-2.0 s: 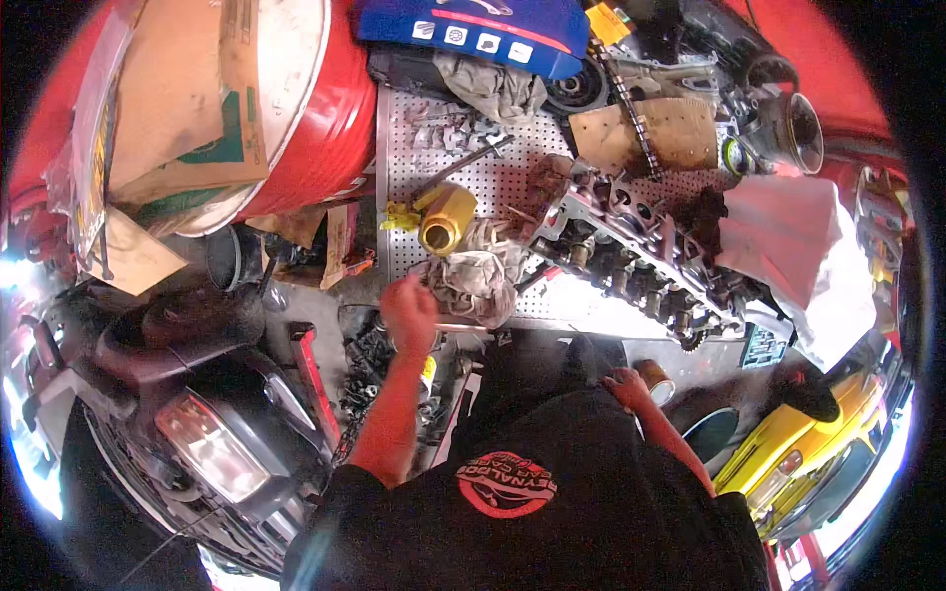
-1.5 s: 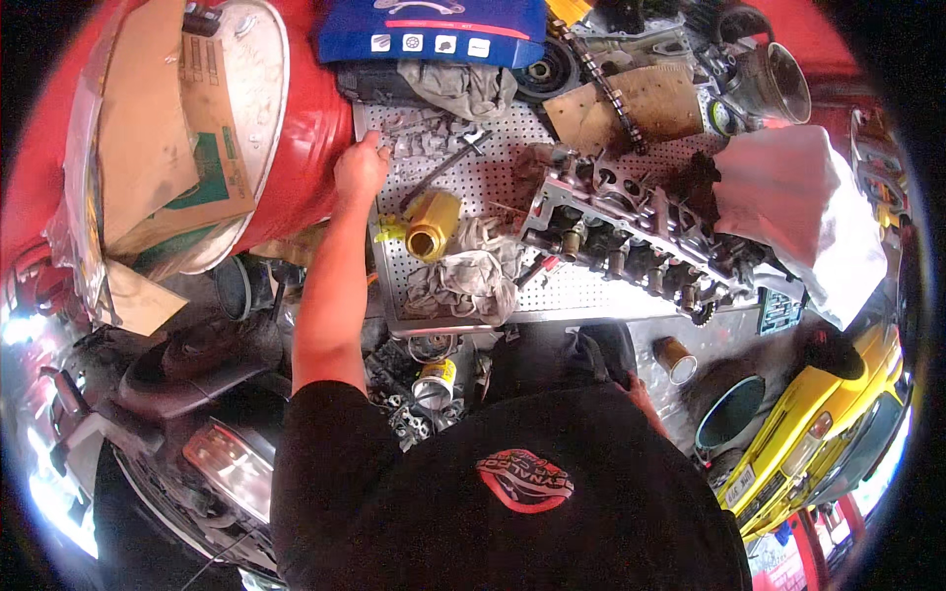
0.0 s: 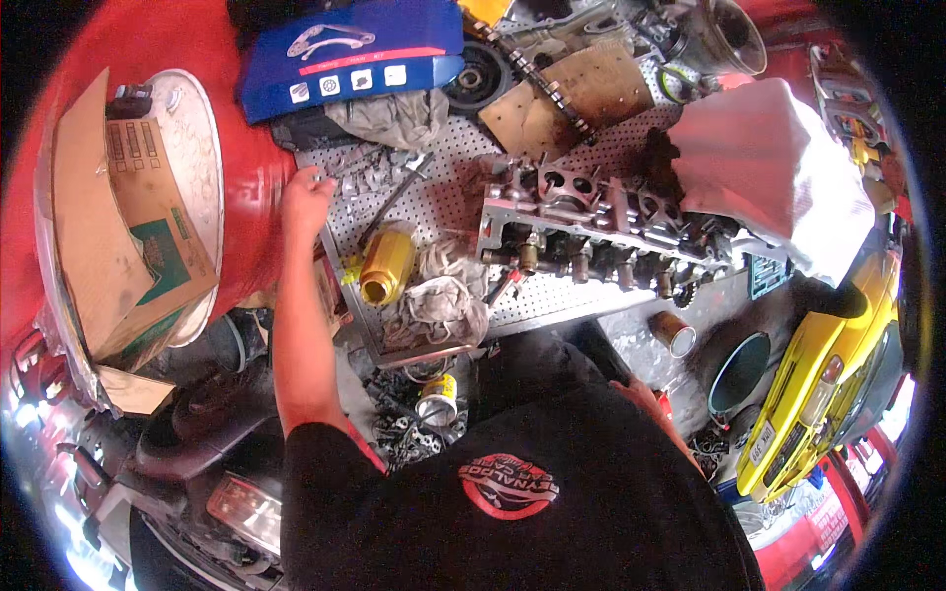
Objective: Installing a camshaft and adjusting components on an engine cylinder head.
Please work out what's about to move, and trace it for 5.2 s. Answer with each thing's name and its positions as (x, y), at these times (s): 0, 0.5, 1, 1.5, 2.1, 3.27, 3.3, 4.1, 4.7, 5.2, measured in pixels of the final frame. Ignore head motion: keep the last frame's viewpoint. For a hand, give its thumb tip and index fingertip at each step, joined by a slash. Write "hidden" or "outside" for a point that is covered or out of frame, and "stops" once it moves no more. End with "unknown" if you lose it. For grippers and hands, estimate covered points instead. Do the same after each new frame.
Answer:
steel camshaft with sprocket: (535, 74) (527, 67) (512, 62) (518, 64) (561, 71) (618, 363) (611, 358) (591, 301) (600, 260) (601, 246)
left hand: (330, 184)/(315, 171) (322, 220)/(307, 194) (330, 347)/(308, 325) (393, 340)/(370, 313) (309, 50)/(288, 42) outside/(540, 521) (501, 542)/(497, 465) (480, 274)/(479, 289) (474, 228)/(473, 240) (471, 215)/(470, 226)
right hand: (610, 383)/(623, 376) (582, 131)/(604, 115) (571, 136)/(584, 123) (565, 130)/(566, 132) (647, 253)/(639, 229) (721, 328)/(694, 329) (721, 328)/(694, 328) (691, 301)/(678, 305) (695, 268)/(688, 271) (697, 264)/(696, 253)

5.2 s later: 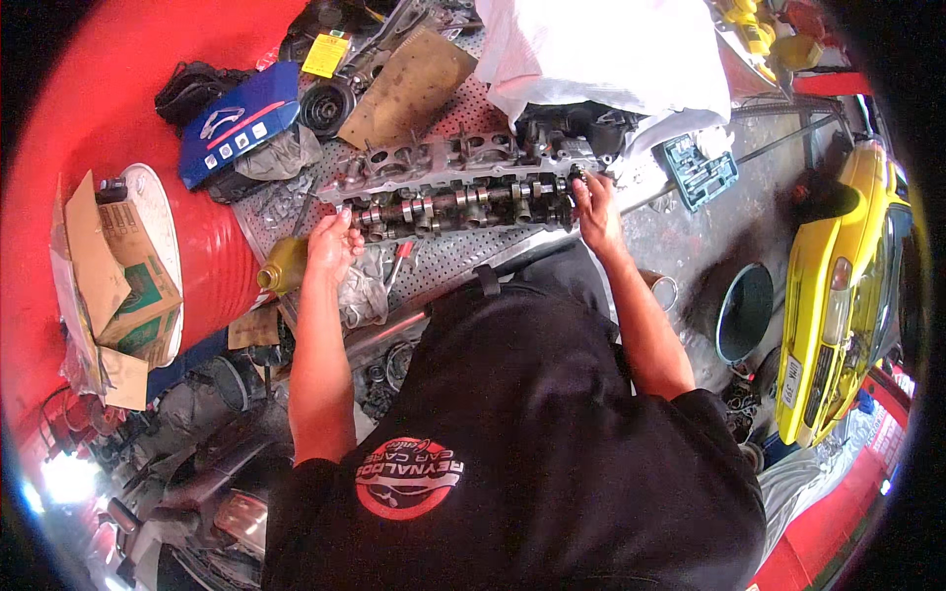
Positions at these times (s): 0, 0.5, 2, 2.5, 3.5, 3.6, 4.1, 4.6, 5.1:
left hand: (346, 211)/(349, 220) (347, 206)/(348, 216) (353, 212)/(343, 212) (343, 203)/(341, 213) (338, 202)/(334, 208) (333, 214)/(327, 217) (487, 357)/(482, 364) (553, 380)/(553, 379) (557, 399)/(543, 390)
right hand: (576, 183)/(580, 176) (573, 201)/(584, 191) (580, 193)/(592, 191) (575, 178)/(579, 195) (568, 224)/(597, 204) (564, 232)/(594, 205) (622, 278)/(628, 268) (639, 310)/(629, 306) (623, 294)/(618, 290)

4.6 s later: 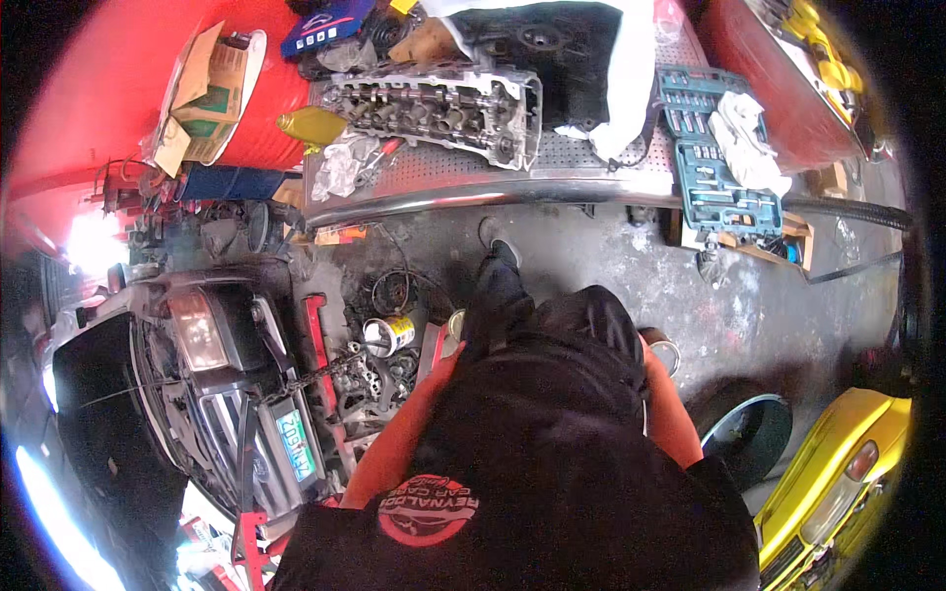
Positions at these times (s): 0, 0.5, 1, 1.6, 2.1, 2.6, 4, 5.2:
steel camshaft with sprocket: (411, 96) (411, 96) (411, 96) (411, 96) (416, 99) (420, 101) (432, 106) (433, 91)
left hand: (462, 339)/(472, 347) (461, 367)/(459, 353) (455, 336)/(450, 338) (358, 128)/(360, 130) (367, 102)/(369, 108) (370, 104)/(368, 109) (364, 106)/(362, 109) (380, 265)/(379, 267)
right hand: (608, 344)/(606, 340) (602, 319)/(604, 317) (587, 224)/(600, 224) (520, 119)/(545, 133) (531, 118)/(547, 138) (533, 132)/(547, 137) (519, 150)/(556, 141) (564, 292)/(587, 283)

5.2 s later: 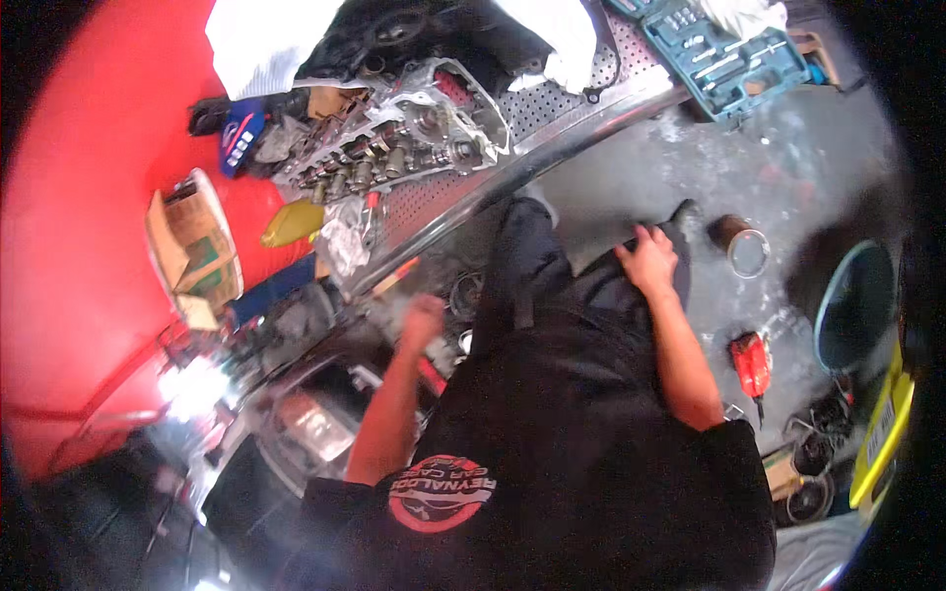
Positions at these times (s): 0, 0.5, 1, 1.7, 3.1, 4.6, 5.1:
steel camshaft with sprocket: (370, 130) (370, 130) (370, 130) (370, 130) (380, 148) (370, 150) (371, 151)
left hand: (434, 303)/(435, 304) (528, 318)/(526, 321) (533, 336)/(526, 338) (318, 191)/(323, 190) (329, 173)/(334, 167) stops
right hand: (618, 246)/(638, 223) (671, 267)/(686, 246) (673, 254)/(690, 237) (477, 102)/(491, 101) (504, 99)/(520, 96) (469, 98)/(512, 121) (480, 103)/(514, 124)

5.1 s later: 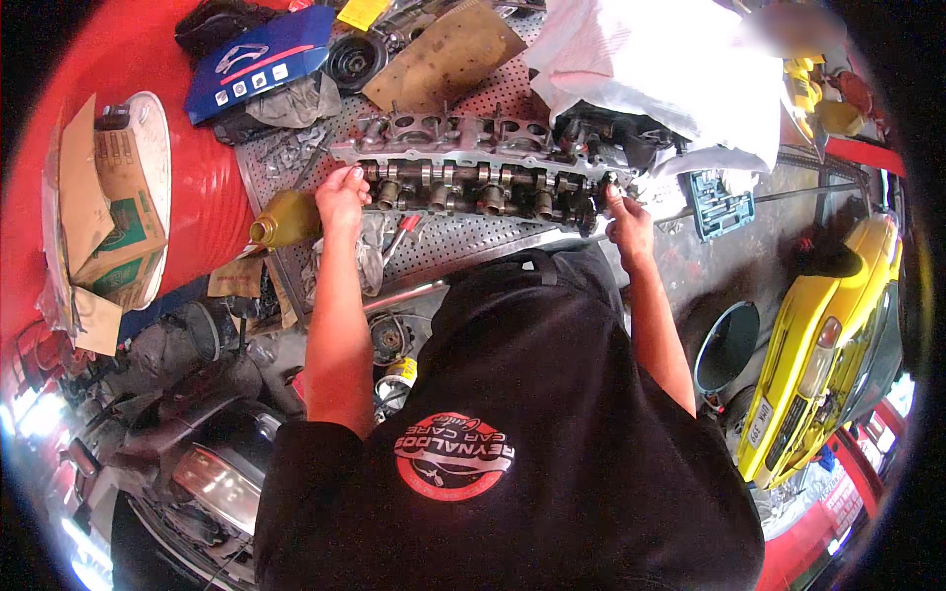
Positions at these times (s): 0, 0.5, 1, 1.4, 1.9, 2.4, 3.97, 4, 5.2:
left hand: (359, 169)/(362, 169) (357, 167)/(360, 165) (374, 224)/(351, 222) (503, 333)/(496, 334) (541, 379)/(538, 378) (542, 344)/(541, 348) (513, 311)/(489, 311) (512, 308)/(488, 309) (541, 258)/(532, 258)
right hand: (608, 188)/(602, 207) (607, 185)/(604, 206) (605, 171)/(606, 191) (612, 244)/(613, 242) (645, 306)/(647, 309) (661, 306)/(665, 295) (644, 138)/(608, 107) (639, 139)/(605, 111) (636, 124)/(611, 97)

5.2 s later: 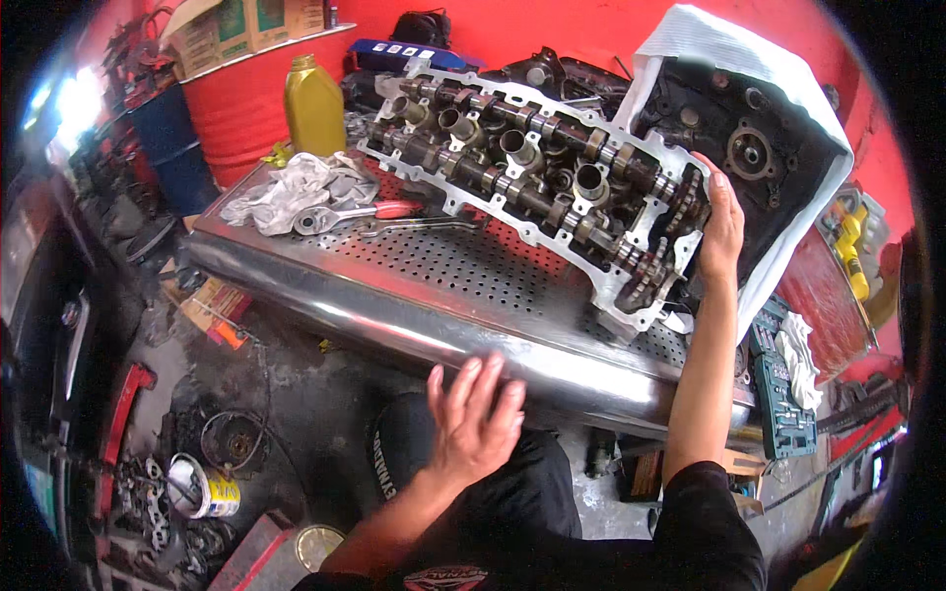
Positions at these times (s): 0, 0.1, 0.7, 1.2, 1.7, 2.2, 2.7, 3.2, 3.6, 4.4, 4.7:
left hand: (515, 414)/(508, 380) (531, 400)/(526, 358) (515, 386)/(503, 338) (510, 378)/(499, 331) (514, 379)/(505, 333) (529, 377)/(517, 330) (548, 385)/(538, 337) (543, 386)/(533, 340) (537, 386)/(526, 339) (505, 376)/(489, 330) (501, 376)/(482, 329)
right hand: (717, 173)/(691, 158) (725, 176)/(698, 160) (709, 176)/(686, 158) (700, 166)/(675, 148) (707, 170)/(676, 151) (724, 165)/(694, 147) (764, 176)/(762, 160) (760, 183)/(760, 168) (739, 174)/(713, 161) (688, 178)/(670, 150) (672, 185)/(660, 149)

